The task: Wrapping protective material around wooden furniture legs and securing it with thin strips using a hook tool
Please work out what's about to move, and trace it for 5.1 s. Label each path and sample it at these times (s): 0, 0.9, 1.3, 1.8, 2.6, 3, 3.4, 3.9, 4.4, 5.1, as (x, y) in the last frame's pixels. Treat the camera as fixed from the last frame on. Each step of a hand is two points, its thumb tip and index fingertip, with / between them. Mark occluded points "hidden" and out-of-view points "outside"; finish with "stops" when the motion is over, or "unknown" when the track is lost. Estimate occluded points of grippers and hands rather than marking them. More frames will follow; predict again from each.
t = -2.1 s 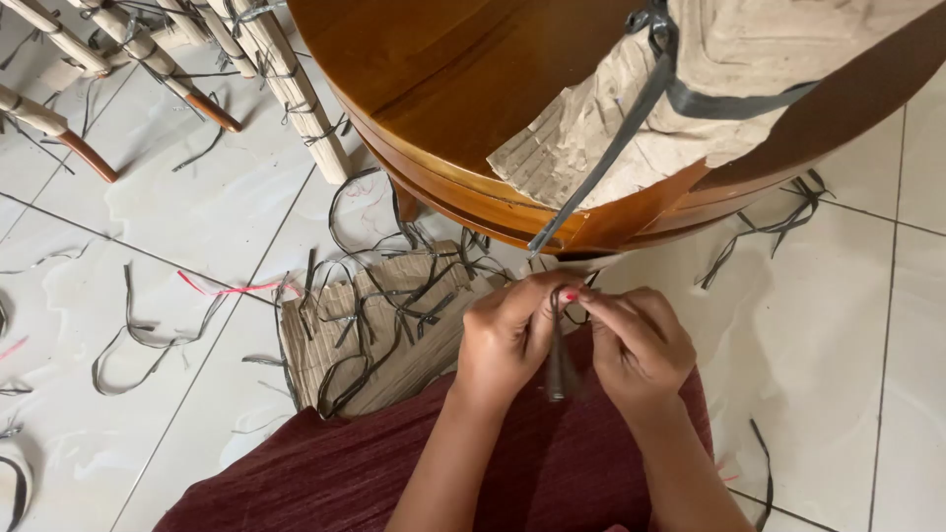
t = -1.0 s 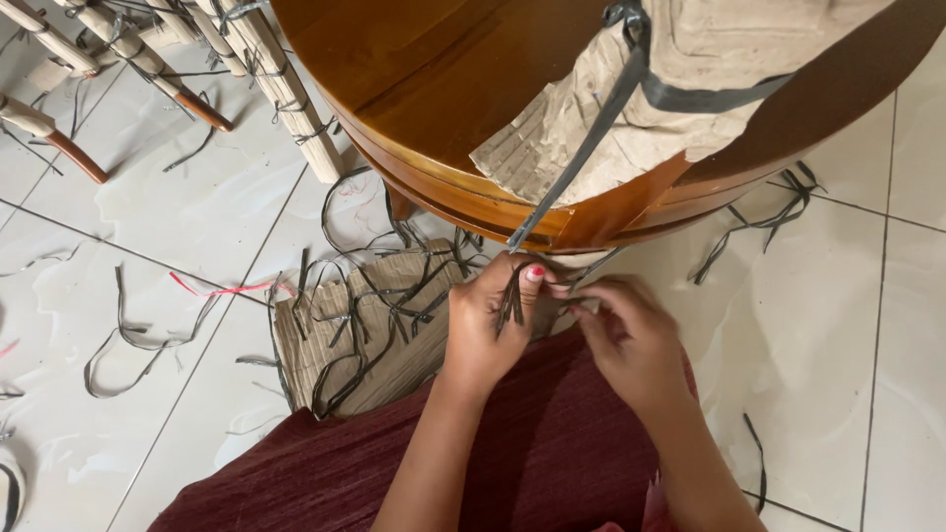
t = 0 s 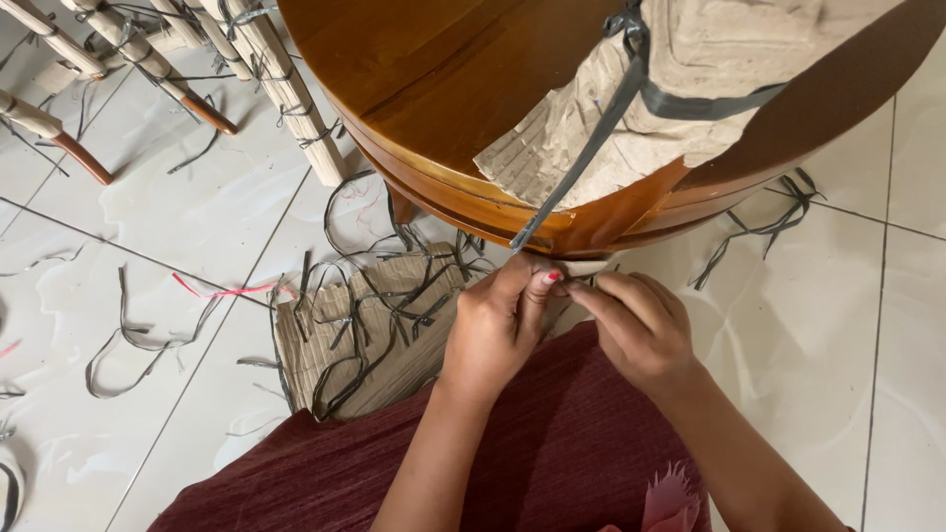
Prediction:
dark gray plastic tie strip: (565, 281) (551, 286) (557, 298) (528, 296) (528, 272) (537, 278) (532, 284) (556, 276) (539, 283) (563, 289)
left hand: (553, 270)/(557, 284) (577, 312)/(568, 297) (541, 325)/(542, 318) (502, 293)/(498, 290) (439, 260)/(443, 254) (530, 338)/(496, 295) (537, 280)/(538, 277) (551, 293)/(546, 282) (545, 286)/(548, 289) (527, 324)/(518, 267)
right hand: (599, 290)/(570, 286) (590, 300)/(584, 294) (597, 306)/(596, 301) (604, 336)/(600, 342) (569, 281)/(589, 299) (569, 280)/(590, 297) (567, 275)/(588, 291) (574, 329)/(583, 342) (566, 292)/(565, 288) (579, 298)/(560, 294)

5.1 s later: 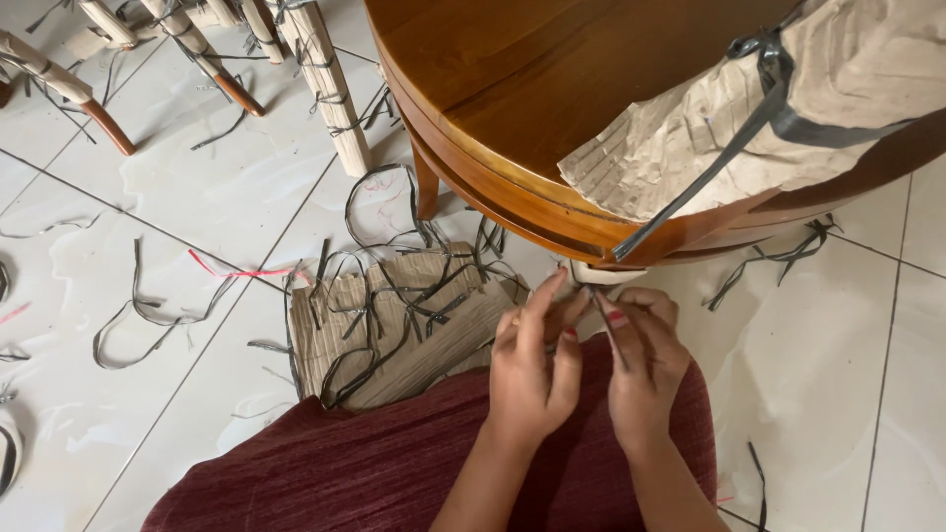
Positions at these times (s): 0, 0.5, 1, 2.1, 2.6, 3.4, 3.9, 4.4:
dark gray plastic tie strip: hidden hidden hidden hidden (416, 308) (418, 307) (436, 323) (487, 353)
left hand: (564, 331)/(561, 273) (562, 319)/(533, 280) (578, 302)/(548, 289) (471, 427)/(480, 421) (474, 410)/(477, 418) (477, 408)/(482, 410) (458, 346)/(466, 330) (536, 365)/(552, 353)
right hand: (615, 309)/(595, 303) (590, 302)/(586, 294) (584, 313)/(588, 297) (483, 385)/(472, 373) (447, 326)/(437, 313) (445, 335)/(444, 344) (479, 348)/(476, 353) (548, 374)/(539, 368)

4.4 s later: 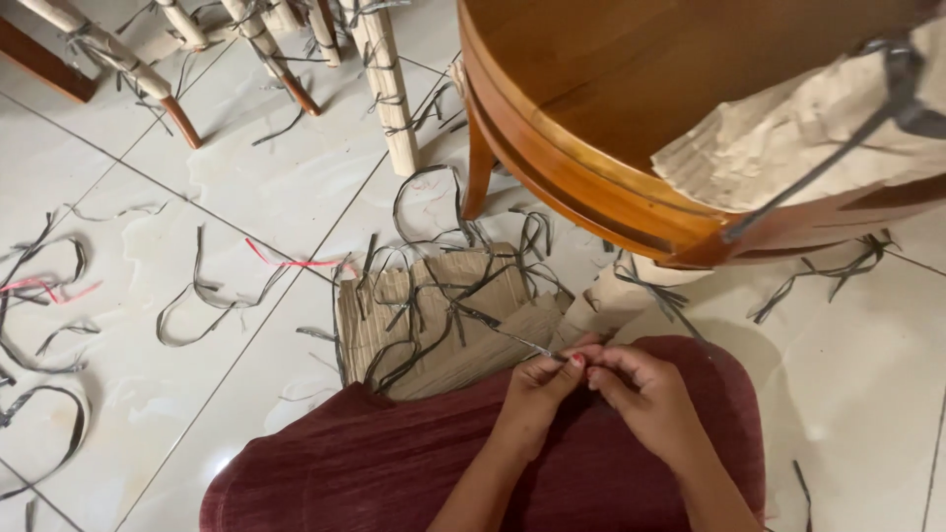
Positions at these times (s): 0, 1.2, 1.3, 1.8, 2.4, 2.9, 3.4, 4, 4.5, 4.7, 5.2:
dark gray plastic tie strip: (535, 347) (572, 280) (565, 287) (596, 329) (638, 326) (627, 324) (626, 324) (623, 327) (629, 326) (626, 327) (604, 319)
left hand: (584, 361)/(599, 351) (577, 275)/(587, 268) (579, 287)/(586, 275) (617, 320)/(616, 302) (636, 323)/(646, 316) (631, 323)/(639, 316) (619, 334)/(628, 330) (629, 343)/(630, 348) (632, 350)/(623, 346) (605, 333)/(601, 331) (588, 300)/(586, 300)
right hand: (593, 373)/(584, 366) (663, 269)/(666, 289) (669, 297)/(664, 287) (659, 300)/(663, 294) (630, 343)/(621, 335) (640, 326)/(644, 317) (613, 336)/(627, 335) (626, 324)/(634, 322) (641, 321)/(623, 348) (653, 327)/(634, 365) (617, 343)/(602, 338)

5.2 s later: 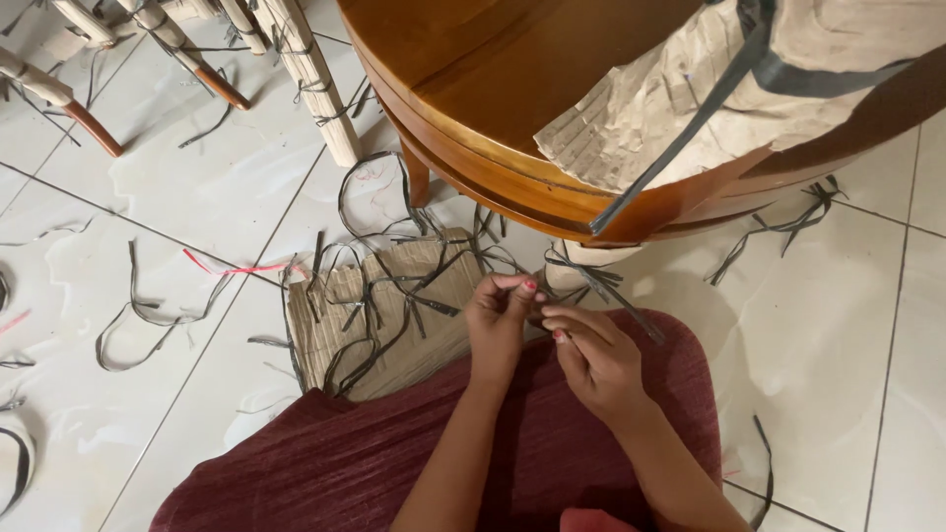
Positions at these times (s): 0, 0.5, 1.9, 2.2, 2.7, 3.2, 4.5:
left hand: (533, 283)/(532, 283) (536, 253)/(532, 255) (554, 293)/(560, 290) (552, 290)/(558, 286) (548, 302)/(522, 295) (547, 302)/(505, 276) (535, 281)/(509, 275)
right hand: (559, 327)/(544, 323) (572, 315)/(572, 329) (565, 301)/(552, 286) (559, 295)/(549, 293) (570, 294)/(548, 288) (562, 299)/(554, 294) (564, 305)/(587, 335)

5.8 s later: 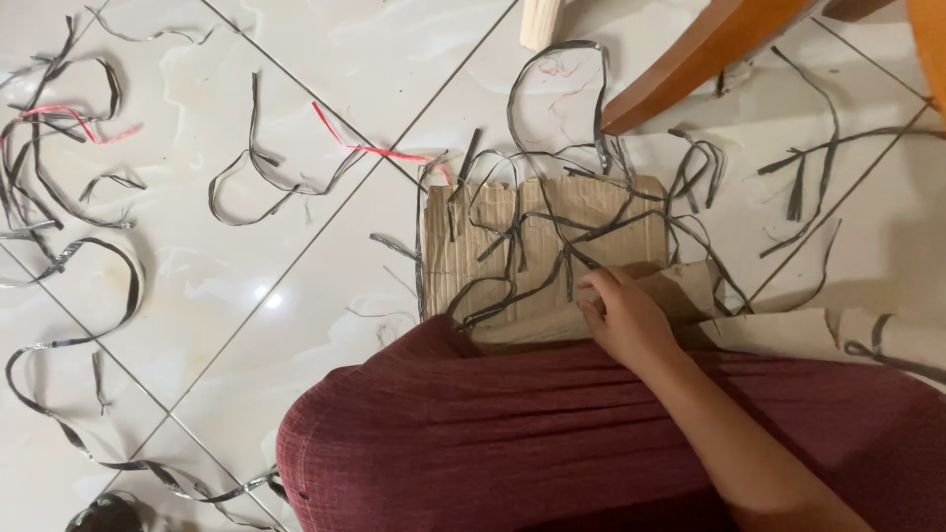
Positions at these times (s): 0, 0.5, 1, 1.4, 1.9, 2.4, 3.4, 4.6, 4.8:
dark gray plastic tie strip: (603, 229) (590, 228) (623, 255) (675, 320) (728, 311) (756, 359) (754, 282) (748, 240) (710, 243)
right hand: (582, 305)/(580, 285) (611, 263)/(591, 221) (622, 279)/(621, 270) (686, 348)/(684, 331) (796, 377)/(790, 366) (753, 335)/(802, 318) (765, 294)/(801, 266) (833, 246)/(829, 262) (813, 257)/(807, 268)

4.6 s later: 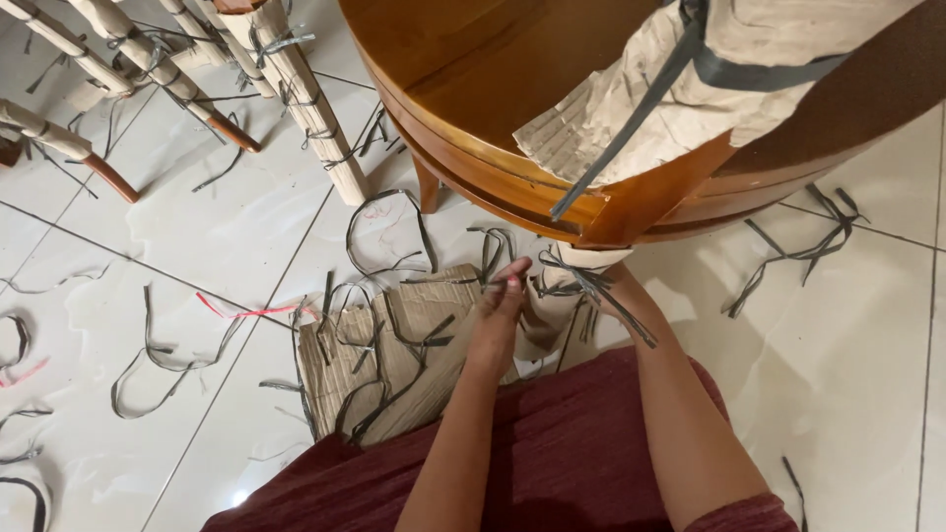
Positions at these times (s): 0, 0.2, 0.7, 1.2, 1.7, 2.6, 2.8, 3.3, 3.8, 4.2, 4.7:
dark gray plastic tie strip: (517, 284) (505, 294) (571, 312) (571, 326) (569, 322) (568, 327) (568, 328) (557, 329) (545, 329) (531, 332) (542, 317)
left hand: (513, 280)/(525, 263) (487, 296)/(500, 287) (560, 319)/(559, 311) (565, 324)/(579, 318) (557, 331)/(570, 325) (564, 339)/(575, 337) (561, 338)/(574, 333) (555, 344)/(572, 330) (541, 335)/(542, 326) (509, 295)/(519, 295) (496, 263)/(510, 262)
right hand: (581, 268)/(584, 279) (583, 279)/(586, 287) (589, 334)/(587, 324) (571, 335)/(570, 332) (579, 320)/(581, 315) (569, 326)/(571, 319) (572, 336)/(572, 314) (563, 329)/(563, 322) (568, 333)/(558, 313) (556, 352)/(543, 339) (581, 347)/(568, 344)

